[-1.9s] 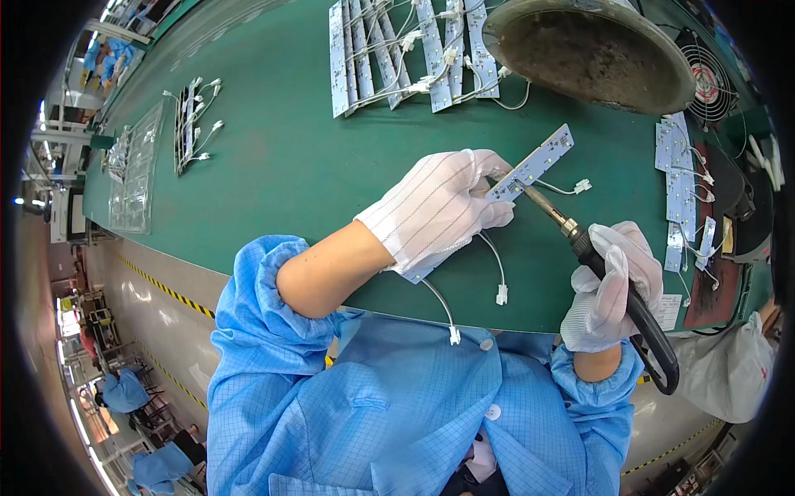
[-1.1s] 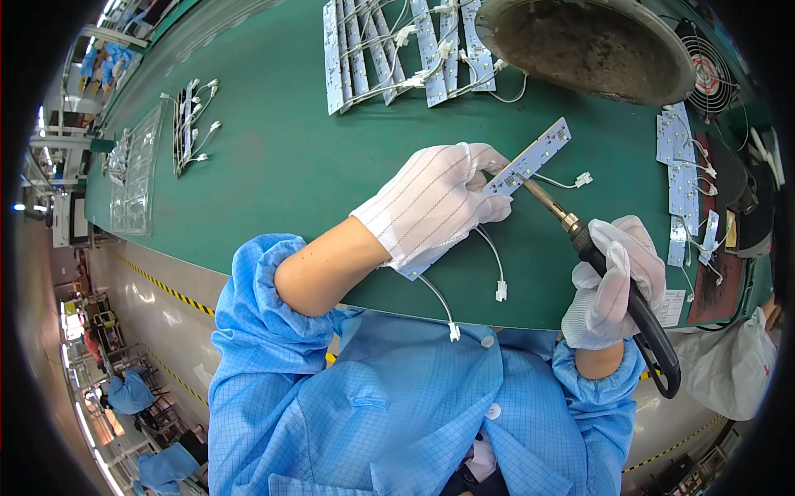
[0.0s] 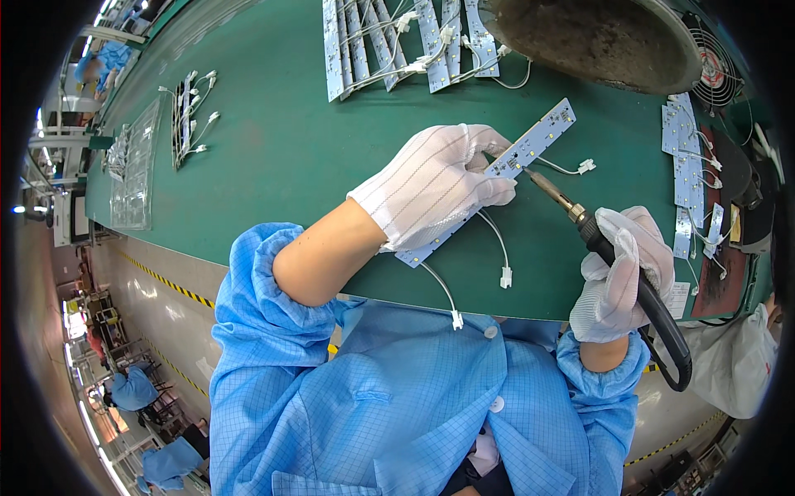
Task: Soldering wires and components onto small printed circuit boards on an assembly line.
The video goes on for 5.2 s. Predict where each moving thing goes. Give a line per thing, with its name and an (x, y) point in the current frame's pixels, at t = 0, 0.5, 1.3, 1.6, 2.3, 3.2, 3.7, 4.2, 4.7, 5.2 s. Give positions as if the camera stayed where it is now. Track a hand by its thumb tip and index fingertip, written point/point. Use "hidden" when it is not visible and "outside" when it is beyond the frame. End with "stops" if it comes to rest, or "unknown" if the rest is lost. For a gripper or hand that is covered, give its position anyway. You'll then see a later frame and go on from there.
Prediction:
soldering iron with black handle: (602, 244) (613, 243) (610, 238) (606, 237) (608, 240) (617, 234) (611, 232) (608, 214) (599, 222) (601, 220)
LED circuit strip with three wires: (489, 179) (460, 196) (446, 226) (446, 227) (447, 224) (434, 218) (271, 155) (182, 118) (155, 142) (155, 142)
left hand: (504, 194)/(497, 161) (480, 213)/(457, 174) (519, 181)/(506, 158) (519, 182)/(505, 157) (514, 178)/(500, 155) (489, 155)/(457, 100) (263, 166)/(275, 139) (183, 120)/(189, 121) (287, 46)/(249, 39) (355, 59)/(343, 68)
right hand: (622, 253)/(614, 220) (608, 245)/(610, 224) (618, 241)/(624, 216) (619, 245)/(618, 217) (608, 245)/(635, 225) (635, 244)/(634, 217) (630, 233)/(619, 209) (624, 214)/(617, 192) (611, 219)/(599, 207) (599, 215)/(612, 208)

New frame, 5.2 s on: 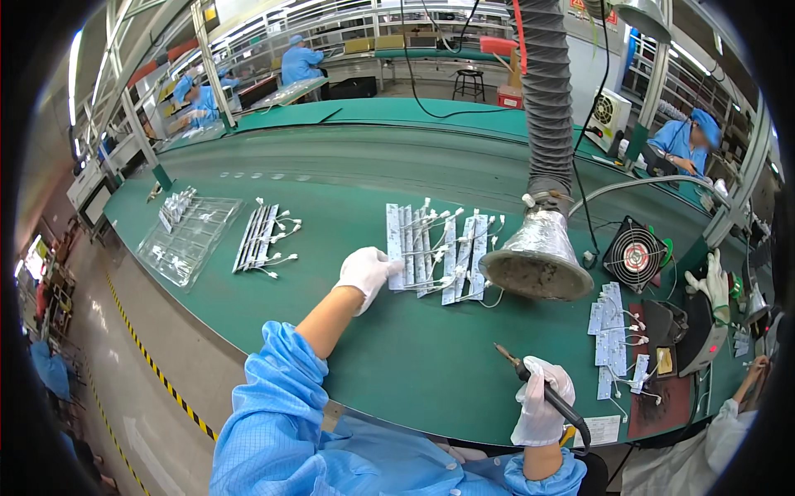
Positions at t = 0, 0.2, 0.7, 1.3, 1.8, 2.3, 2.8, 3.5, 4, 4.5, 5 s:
soldering iron with black handle: (530, 377) (528, 375) (542, 373) (557, 371) (539, 375) (540, 382) (519, 388) (517, 387) (519, 391) (526, 388) (538, 385)
LED circuit strip with three wires: (395, 247) (385, 225) (344, 244) (484, 358) (477, 356) (475, 355) (469, 356) (467, 357) (466, 357) (464, 357) (454, 374)
left hand: (398, 267)/(386, 269) (380, 245)/(375, 244) (339, 263)/(364, 244) (472, 379)/(476, 359) (479, 370)/(483, 354) (476, 367)/(476, 353) (475, 367)/(470, 354) (472, 367)/(469, 349) (473, 370)/(469, 349) (468, 376)/(463, 353) (463, 381)/(455, 360)
right hand: (531, 376)/(535, 367) (533, 375)/(535, 367) (552, 369)/(548, 357) (569, 369)/(561, 355) (547, 377)/(551, 362) (539, 383)/(544, 369) (533, 389)/(530, 375) (530, 387)/(529, 373) (536, 388)/(530, 377) (532, 388)/(533, 375) (547, 385)/(549, 374)

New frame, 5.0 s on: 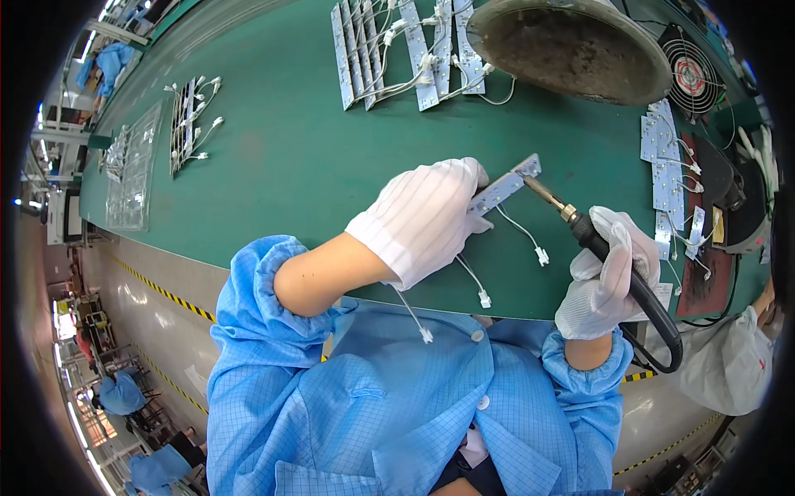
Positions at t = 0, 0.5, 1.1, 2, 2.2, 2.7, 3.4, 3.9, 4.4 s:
soldering iron with black handle: (593, 239) (567, 247) (576, 251) (587, 250) (590, 243) (589, 246) (592, 248) (585, 245) (579, 249)
LED circuit strip with three wires: (462, 217) (470, 205) (467, 204) (453, 220) (439, 226) (438, 238) (440, 232) stops
left hand: (478, 223)/(461, 192) (490, 205)/(470, 187) (493, 206)/(470, 181) (484, 230)/(457, 190) (505, 198)/(468, 147) (501, 200)/(494, 172) (500, 200)/(490, 179) (502, 199)/(494, 170) (501, 200)/(493, 170)
right hand: (605, 241)/(609, 226) (590, 253)/(582, 229) (597, 254)/(592, 232) (585, 253)/(595, 234) (586, 243)/(610, 228) (604, 246)/(601, 225) (611, 246)/(607, 229) (606, 251)/(594, 229) (597, 260)/(597, 237)

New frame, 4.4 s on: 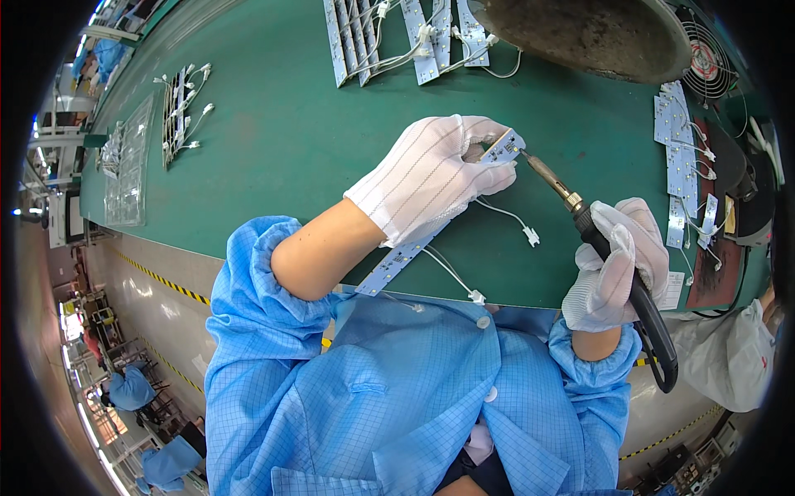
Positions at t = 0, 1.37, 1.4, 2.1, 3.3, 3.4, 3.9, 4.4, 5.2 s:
soldering iron with black handle: (594, 234) (603, 197) (602, 196) (603, 204) (611, 214) (598, 210) (610, 221) (638, 209) (605, 211)
LED circuit strip with three wires: (442, 213) (166, 128) (163, 130) hidden hidden hidden hidden hidden hidden
LED circuit strip with three wires: (334, 35) (334, 35) (334, 35) (334, 35) (334, 35) (334, 35) (320, 30) (248, 113) (473, 158)
bunch of wired LED strips: (176, 114) (176, 114) (176, 114) (175, 105) outside outside outside outside hidden
left hand: (508, 179)/(499, 148) (162, 119)/(159, 128) (159, 116)/(153, 127) (181, 123)/(175, 108) (344, 20)/(309, 6) (361, 61)/(335, 32) (330, 30)/(326, 39) (280, 130)/(297, 60) (484, 169)/(481, 148)
right hand: (613, 248)/(613, 222) (628, 208)/(609, 186) (629, 209)/(609, 187) (622, 200)/(607, 179) (617, 210)/(605, 196) (599, 200)/(587, 184) (578, 185)/(610, 179) (622, 187)/(635, 163) (615, 217)/(616, 186)

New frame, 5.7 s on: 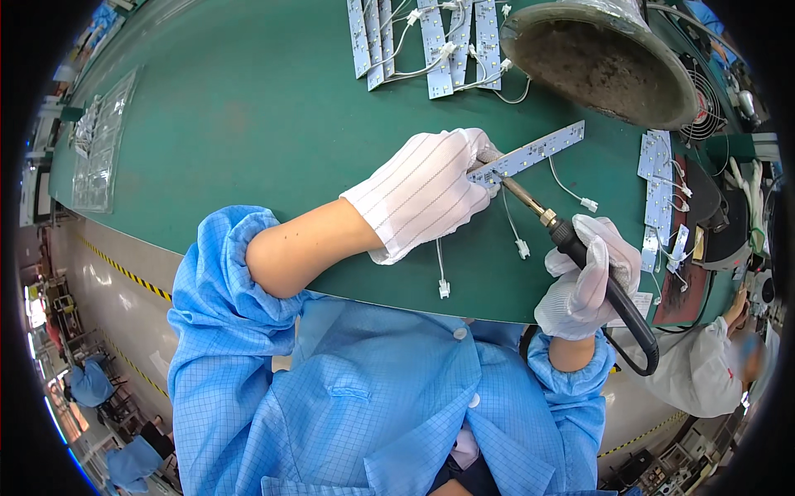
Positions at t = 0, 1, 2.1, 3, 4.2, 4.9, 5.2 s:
soldering iron with black handle: (571, 246) (564, 254) (584, 254) (564, 257) (565, 259) (586, 254) (583, 255)
LED circuit strip with three wires: (482, 177) (478, 176) (460, 201) (465, 197) (463, 197) (420, 226) (426, 232)
left hand: (488, 191)/(477, 169) (491, 187)/(478, 174) (481, 203)/(463, 175) (491, 203)/(467, 180) (491, 208)/(461, 180) (495, 195)/(472, 149) (493, 208)/(492, 176)
right hand: (599, 251)/(593, 219) (588, 261)/(582, 235) (603, 260)/(605, 236) (581, 272)/(584, 240) (588, 266)/(583, 244) (609, 262)/(607, 240) (606, 267)/(602, 240)

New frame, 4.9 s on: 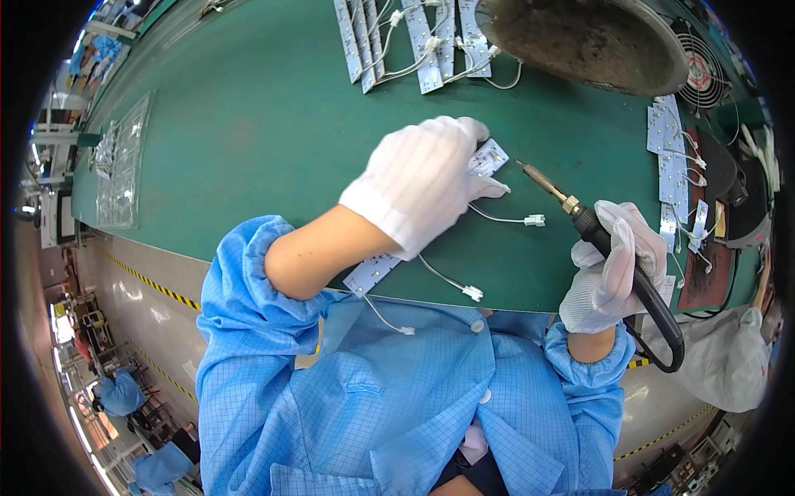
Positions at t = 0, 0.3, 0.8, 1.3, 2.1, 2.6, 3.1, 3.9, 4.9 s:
soldering iron with black handle: (594, 233) (591, 234) (583, 232) (584, 233) (573, 238) (592, 226) (591, 229) (599, 214) (602, 225)
LED circuit strip with three wires: (427, 218) (433, 224) (433, 225) (432, 223) (432, 223) (376, 209) (196, 142) (190, 141) (190, 141)
LED circuit strip with three wires: (348, 35) (348, 35) (348, 35) (348, 35) (348, 35) (348, 35) (348, 35) (358, 13) (495, 164)
left hand: (497, 181)/(472, 138) (496, 194)/(494, 163) (499, 190)/(498, 173) (488, 189)/(479, 168) (498, 180)/(478, 164) (393, 234)/(393, 175) (203, 124)/(195, 124) (380, 53)/(342, 43) (493, 183)/(492, 157)
right hand: (618, 240)/(614, 216) (616, 245)/(609, 217) (606, 240)/(599, 214) (610, 241)/(607, 217) (594, 245)/(590, 221) (613, 230)/(612, 209) (603, 225)/(596, 208) (611, 216)/(603, 196) (618, 228)/(607, 208)

